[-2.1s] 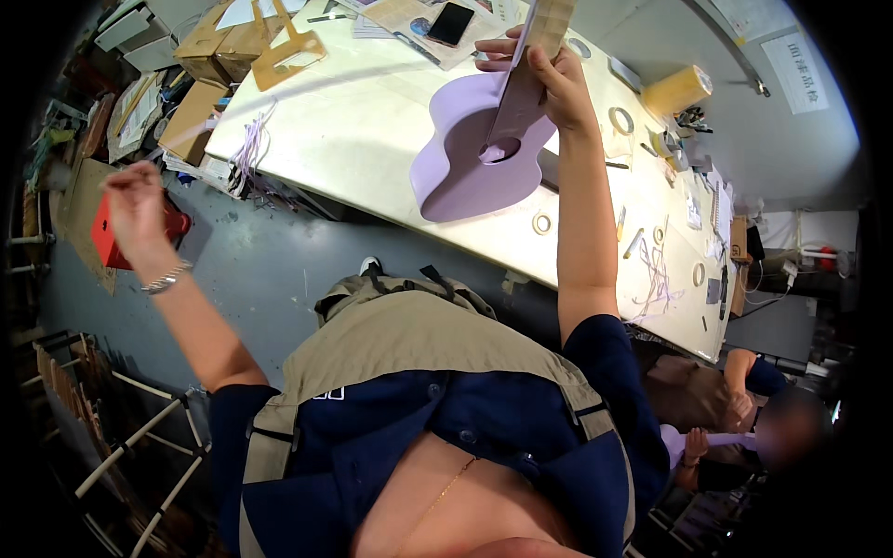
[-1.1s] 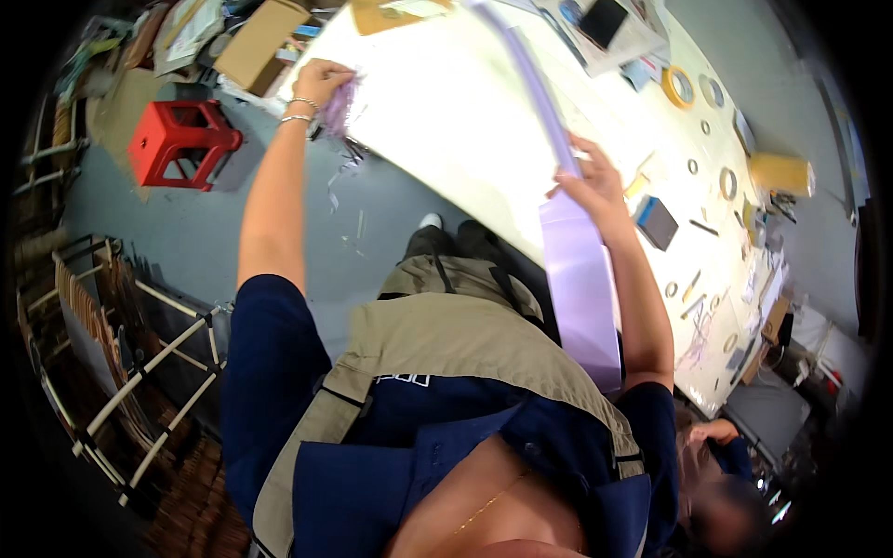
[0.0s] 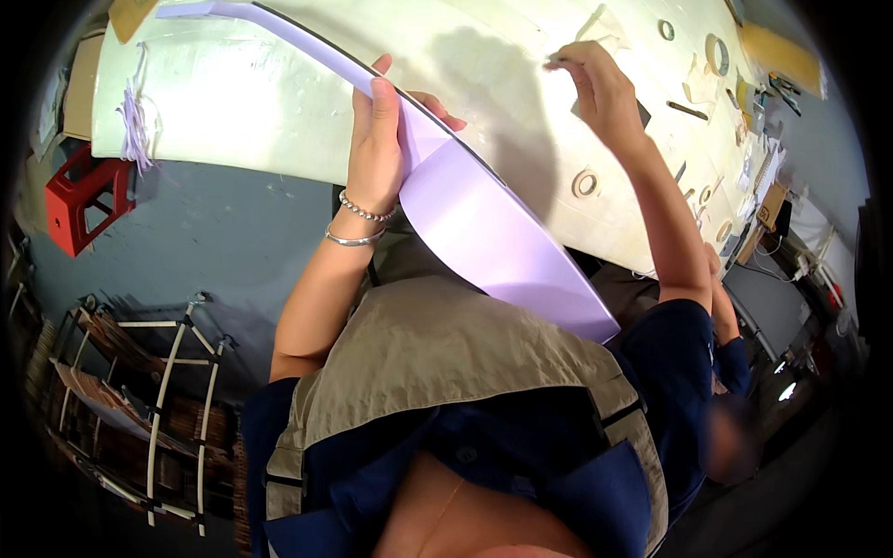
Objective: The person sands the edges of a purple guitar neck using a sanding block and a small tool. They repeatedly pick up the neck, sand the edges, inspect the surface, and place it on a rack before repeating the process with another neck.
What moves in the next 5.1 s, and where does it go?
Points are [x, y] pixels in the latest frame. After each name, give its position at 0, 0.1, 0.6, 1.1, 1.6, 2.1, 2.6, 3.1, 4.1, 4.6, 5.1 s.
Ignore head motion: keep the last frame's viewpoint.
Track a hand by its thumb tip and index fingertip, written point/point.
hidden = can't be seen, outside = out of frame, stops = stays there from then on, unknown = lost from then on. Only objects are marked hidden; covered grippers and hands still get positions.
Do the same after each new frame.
purple ukulele: [453, 195] [454, 196] [456, 192] [455, 191] [455, 190] [456, 190] [452, 190] [453, 191] [455, 165] [451, 165] [456, 176]
yellow-handled scraper blade: [555, 64] [551, 52] [459, 121] [447, 112] [461, 129] [463, 130] [462, 132] [492, 99] outside outside outside
left hand: [378, 75]/[390, 63] [374, 76]/[391, 64] [379, 75]/[387, 61] [372, 74]/[393, 60] [373, 74]/[397, 60] [371, 74]/[397, 59] [373, 73]/[396, 60] [418, 93]/[387, 63] [452, 128]/[407, 70] [408, 109]/[409, 72] [388, 99]/[403, 69]
right hand: [556, 72]/[557, 52] [539, 79]/[540, 51] [469, 112]/[462, 106] [474, 110]/[467, 96] [483, 118]/[481, 110] [484, 125]/[483, 114] [491, 125]/[494, 117] [504, 98]/[481, 82] outside outside [349, 26]/[329, 21]

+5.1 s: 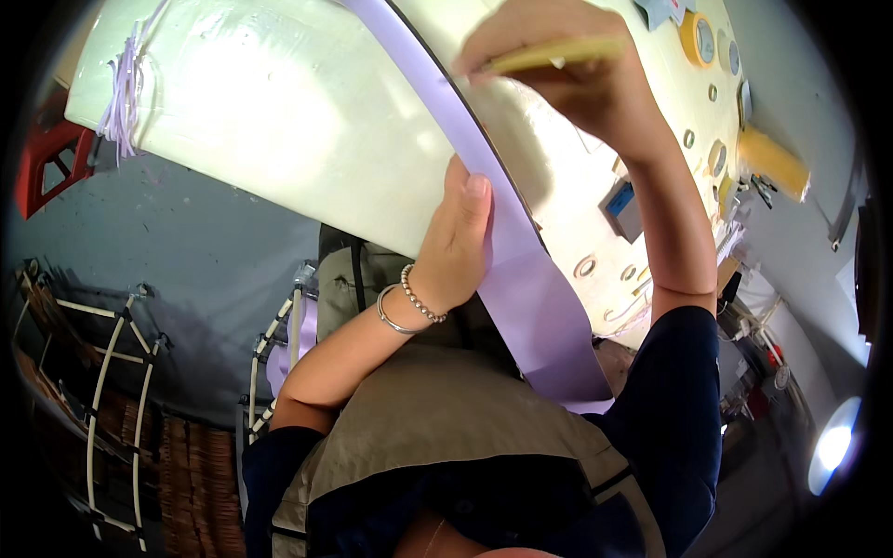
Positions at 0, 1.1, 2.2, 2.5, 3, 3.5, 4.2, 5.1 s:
purple ukulele: [519, 272] [508, 268] [512, 268] [504, 272] [504, 270] [508, 271] [523, 273] [627, 297]
black and blue sanding block: [622, 209] hidden [629, 203] [590, 218] [569, 228] [560, 210] [516, 143] [759, 100]
yellow-handled scraper blade: [544, 57] [611, 215] hidden hidden hidden hidden [639, 89] [639, 89]
left hand: [478, 177]/[475, 132] [462, 159]/[481, 130] [504, 175]/[469, 120] [474, 159]/[470, 121] [471, 158]/[473, 125] [470, 157]/[469, 121] [480, 172]/[480, 129] [792, 221]/[747, 18]
right hand: [485, 85]/[473, 70] [555, 215]/[556, 206] [614, 225]/[652, 174] [600, 237]/[607, 161] [573, 246]/[572, 187] [561, 221]/[563, 159] [518, 111]/[511, 64] [819, 132]/[786, 72]

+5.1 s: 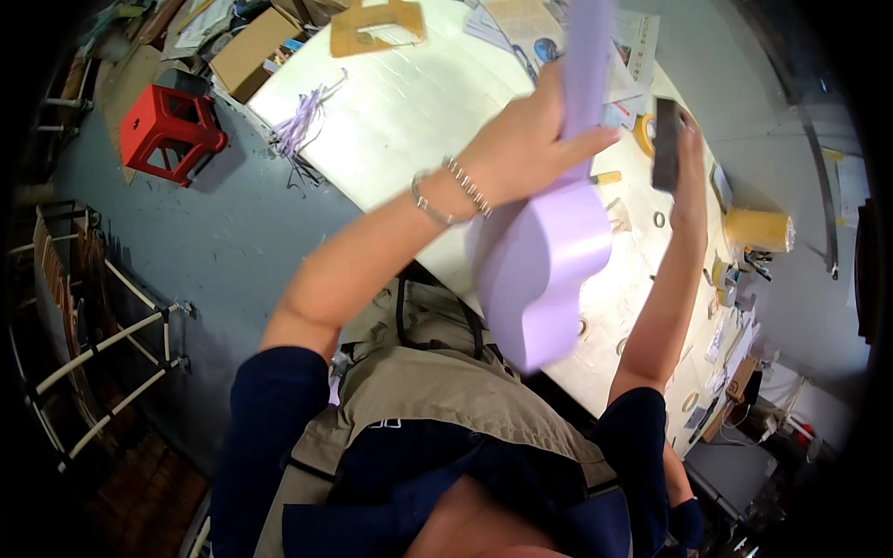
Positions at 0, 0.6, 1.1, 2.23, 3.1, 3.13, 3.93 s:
purple ukulele: [551, 237] [470, 149] [502, 184] [485, 155] [490, 156] [491, 156] [498, 153]
black and blue sanding block: [666, 145] [573, 297] [542, 305] [508, 193] [584, 300] stops
left hand: [613, 150]/[569, 85] [508, 200]/[519, 201] [532, 142]/[534, 121] [521, 111]/[502, 107] [508, 101]/[503, 107] [511, 101]/[505, 109] [531, 110]/[514, 114]
right hand: [692, 128]/[678, 113] [597, 291]/[596, 267] [555, 307]/[560, 281] [515, 180]/[526, 158] [608, 266]/[610, 250] [615, 253]/[615, 239] [514, 172]/[511, 151]

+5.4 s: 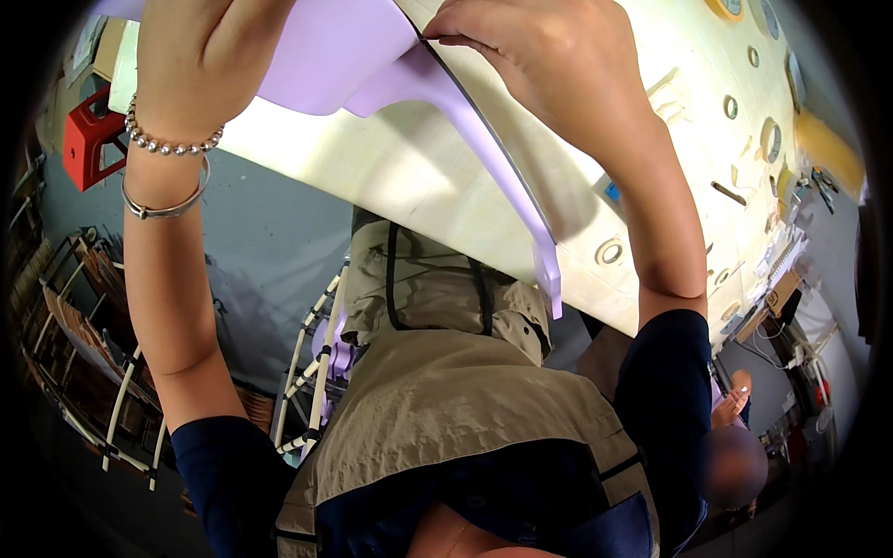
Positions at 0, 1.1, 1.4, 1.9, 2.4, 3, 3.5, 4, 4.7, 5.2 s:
purple ukulele: [342, 56] [346, 52] [342, 54] [362, 32] [519, 392] [454, 463] [379, 322] [368, 321] [349, 310] [347, 312]
yellow-handled scraper blade: hidden [507, 54] [510, 68] [637, 116] stops
left hand: outside outside outside [364, 52]/outside [560, 476]/[599, 448] [478, 467]/[497, 459] [442, 354]/[452, 337] [413, 340]/[422, 329] [414, 342]/[420, 326] [401, 340]/[410, 330]
right hand: [476, 38]/[464, 39] [449, 82]/[447, 17] [455, 113]/[447, 37] [560, 235]/[554, 228] [504, 472]/[559, 441] [448, 458]/[450, 450] [368, 321]/[364, 322] [355, 331]/[350, 329] [354, 339]/[347, 333] [371, 352]/[364, 357]

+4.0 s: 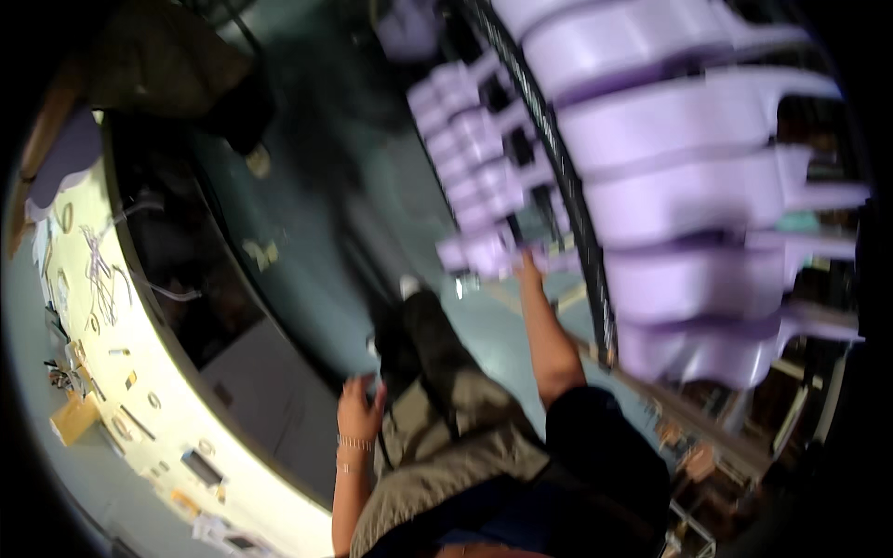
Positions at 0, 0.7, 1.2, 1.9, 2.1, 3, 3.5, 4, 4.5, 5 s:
purple ukulele: [495, 254] [511, 261] [514, 261] hidden hidden hidden hidden hidden hidden hidden
purple ukulele with taped fretboard: [491, 209] [491, 209] [499, 202] [291, 424] [261, 505] [317, 544] [316, 550] [308, 543] [307, 550] [323, 555]
left hand: [382, 385]/[372, 374] [389, 367]/[379, 362] [402, 372]/[392, 361] [356, 377]/[305, 353] [278, 469]/[252, 444] outside outside outside outside outside
right hand: [521, 248]/[527, 247] [544, 211]/[548, 215] [540, 184]/[554, 183] [319, 353]/[303, 326] [250, 526]/[204, 482] [236, 465]/[259, 469] [211, 482]/[241, 483] [212, 467]/[241, 470] [253, 481]/[244, 470] [272, 475]/[256, 468]

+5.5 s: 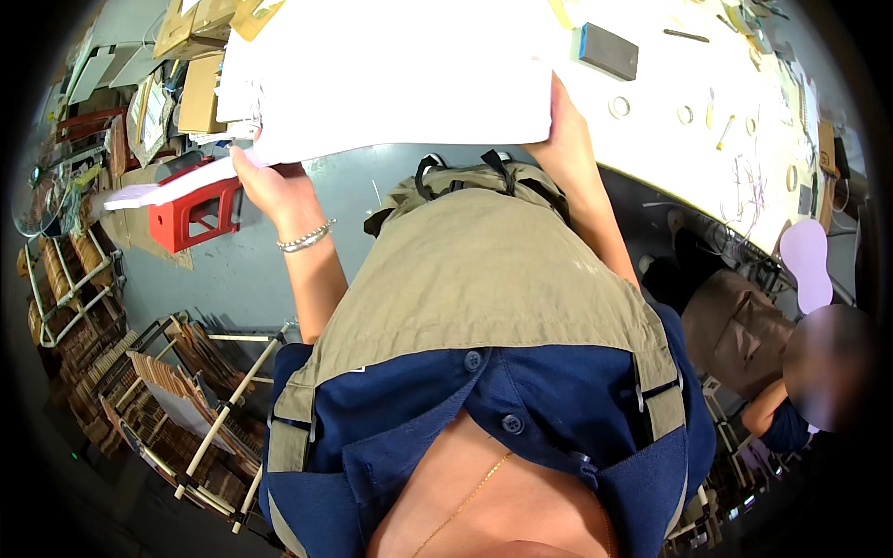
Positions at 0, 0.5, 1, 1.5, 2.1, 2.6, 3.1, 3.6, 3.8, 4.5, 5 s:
purple ukulele with taped fretboard: [356, 98] [359, 141] [356, 103] [359, 84] [434, 35] [369, 64] [373, 82] [398, 95] [421, 89] [438, 69] [433, 69]
left hand: [229, 151]/[253, 127] [316, 141]/[335, 126] [227, 140]/[243, 125] [220, 105]/[203, 90] [373, 0]/outside [235, 95]/[257, 79] [228, 102]/[256, 80] [257, 106]/[304, 59] [286, 96]/[332, 52] [230, 89]/[252, 37] [229, 96]/[245, 43]
right hand: [491, 136]/[531, 62] [442, 206]/[430, 60] [479, 126]/[510, 39] [490, 113]/[540, 31] [488, 95]/[536, 12] [568, 88]/[519, 67] [574, 90]/[524, 75] [554, 123]/[554, 100] [562, 131]/[559, 95] [589, 89]/[556, 71] [589, 92]/[557, 72]

